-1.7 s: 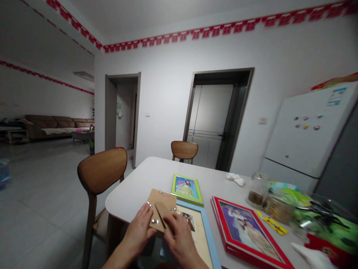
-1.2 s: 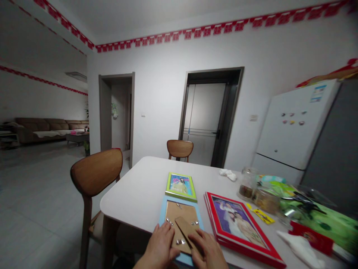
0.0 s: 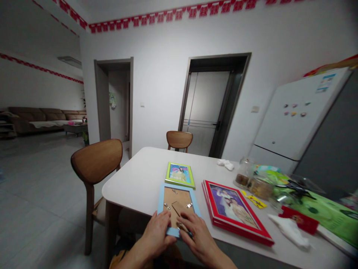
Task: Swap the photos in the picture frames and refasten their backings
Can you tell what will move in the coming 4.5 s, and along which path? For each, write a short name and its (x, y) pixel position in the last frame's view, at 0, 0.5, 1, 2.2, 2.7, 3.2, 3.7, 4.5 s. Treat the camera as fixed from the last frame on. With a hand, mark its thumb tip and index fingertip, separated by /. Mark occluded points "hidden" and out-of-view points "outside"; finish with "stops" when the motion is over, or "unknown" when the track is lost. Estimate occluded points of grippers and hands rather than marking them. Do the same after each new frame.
light blue picture frame: (180, 213) (180, 213) (180, 210) (178, 216) (179, 216) (176, 215) (176, 213) (207, 185)
brown backing board with stand: (179, 210) (179, 210) (179, 206) (175, 217) (174, 213) (173, 212) (173, 211) hidden
left hand: (174, 240)/(173, 227) (176, 238)/(173, 222) (176, 241)/(174, 225) (178, 254)/(174, 225) (183, 256)/(183, 231) (186, 256)/(181, 224) (187, 258)/(184, 226) (195, 183)/(189, 173)
right hand: (182, 229)/(177, 218) (189, 208)/(189, 211) (173, 210)/(166, 207) (176, 191)/(177, 194) (175, 193)/(175, 195) (173, 193)/(174, 194) (175, 189)/(176, 192) (202, 196)/(195, 195)

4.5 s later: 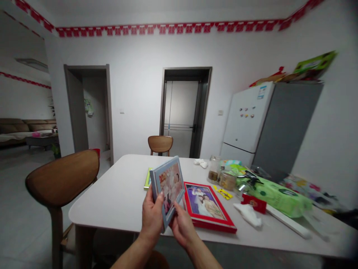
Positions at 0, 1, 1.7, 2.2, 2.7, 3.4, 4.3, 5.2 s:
light blue picture frame: (169, 190) (205, 201) (203, 203) stops
lime green picture frame: (148, 179) (148, 179) (154, 191) (153, 212) (151, 208) (145, 209) (147, 213) (150, 216)
brown backing board with stand: hidden hidden hidden hidden hidden (150, 208) (152, 210) (154, 215)
photo of a woman with beige printed back: (159, 180) (159, 180) (160, 193) (161, 211) (158, 206) hidden hidden hidden
left hand: (162, 189)/(158, 179) (174, 203)/(168, 193) (158, 221)/(156, 203) (163, 229)/(162, 221) (163, 230)/(166, 215) (138, 232)/(130, 215) (147, 244)/(146, 230) (146, 246)/(145, 219)
right hand: (174, 200)/(169, 200) (192, 190)/(190, 185) (165, 214)/(158, 208) (174, 209)/(175, 201) (176, 206)/(176, 199) (153, 227)/(154, 214) (154, 227)/(150, 226) (168, 209)/(165, 210)

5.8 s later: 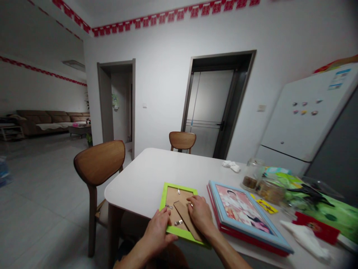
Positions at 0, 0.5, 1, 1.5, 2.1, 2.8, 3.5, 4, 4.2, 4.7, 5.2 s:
brown backing board with stand: (181, 209) (182, 206) (177, 211) (178, 210) (182, 207) (160, 200) (143, 203) (140, 203) stops
photo of a woman with beige printed back: hidden hidden hidden hidden hidden (184, 210) (184, 210) (176, 186) (159, 196) (163, 204) (163, 205)
left hand: (175, 238)/(172, 214) (176, 241)/(174, 215) (175, 242)/(173, 223) (176, 243)/(173, 218) (177, 240)/(175, 213) (148, 196)/(146, 191) (153, 207)/(153, 195) (172, 203)/(177, 188) (149, 199)/(150, 186) (149, 214)/(148, 198) (156, 225)/(163, 206)
right hand: (188, 203)/(185, 201) (170, 203)/(169, 204) (179, 194)/(180, 194) (179, 194)/(177, 191) (184, 211)/(182, 203) (189, 204)/(187, 199) (198, 206)/(202, 194) (195, 200)/(201, 189) (200, 207)/(202, 195) (201, 213)/(200, 203) (199, 214)/(198, 205)

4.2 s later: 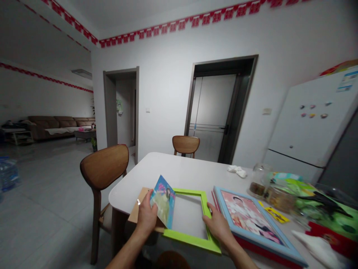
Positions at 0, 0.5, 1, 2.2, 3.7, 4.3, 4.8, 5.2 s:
photo of a woman with beige printed back: (163, 202) (167, 211) (168, 211) (180, 194) (189, 214) stops
left hand: (153, 205)/(154, 191) (153, 220)/(152, 203) (160, 232)/(167, 212) (167, 199)/(171, 199) (181, 242)/(178, 221) (186, 244)/(182, 231) (155, 237)/(157, 210) (139, 224)/(143, 208)
right hand: (206, 215)/(207, 202) (207, 220)/(205, 210) (204, 222)/(204, 212) (189, 206)/(182, 204) (198, 206)/(195, 207) (196, 211)/(200, 212) (174, 214)/(172, 208) (152, 226)/(153, 216)

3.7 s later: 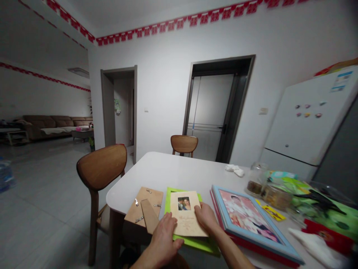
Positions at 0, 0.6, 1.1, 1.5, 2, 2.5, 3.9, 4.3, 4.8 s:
brown backing board with stand: (145, 208) (145, 208) (144, 206) (144, 205) (177, 206) (183, 212) (187, 215) (187, 216) (186, 213)
left hand: (180, 242)/(176, 221) (184, 245)/(181, 231) (153, 238)/(155, 211) (136, 225)/(141, 209) (178, 228)/(178, 210) (186, 238)/(184, 221) (187, 244)/(183, 220) (185, 235)/(184, 233) (182, 250)/(181, 236)
right hand: (197, 206)/(193, 206) (194, 210)/(198, 212) (173, 214)/(171, 208) (150, 227)/(151, 217) (195, 228)/(189, 215) (201, 235)/(195, 223) (204, 233)/(201, 223) (203, 233)/(200, 224) (191, 233)/(186, 233)

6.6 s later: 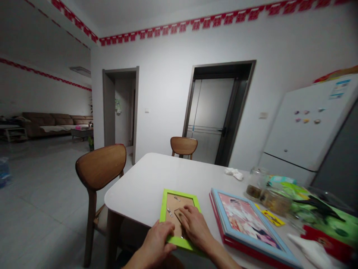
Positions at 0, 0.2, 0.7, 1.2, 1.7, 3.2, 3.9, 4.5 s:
light blue picture frame: (248, 222) (248, 222) (248, 222) (248, 222) (248, 222) (248, 222) (190, 193) (191, 190)
lime green picture frame: (183, 219) (183, 219) (182, 219) (182, 223) (182, 225) (253, 215) (190, 180) (191, 177)
brown backing board with stand: (181, 214) (182, 215) (181, 214) (179, 222) (179, 223) hidden hidden hidden
photo of a woman with beige printed back: hidden hidden hidden hidden hidden (253, 214) (190, 179) (191, 176)
stacked red picture frames: (246, 249) (246, 249) (246, 249) (246, 249) (246, 249) (246, 249) (190, 201) (191, 196)
left hand: (174, 246)/(176, 234) (174, 249)/(175, 238) (172, 251)/(173, 239) (171, 255)/(175, 241) (177, 259)/(178, 241) (236, 229)/(232, 218) (178, 196)/(179, 185) (182, 181)/(177, 171)
right hand: (183, 215)/(179, 211) (173, 216)/(170, 219) (171, 217)/(169, 219) (178, 198)/(179, 201) (181, 194)/(183, 199) unknown

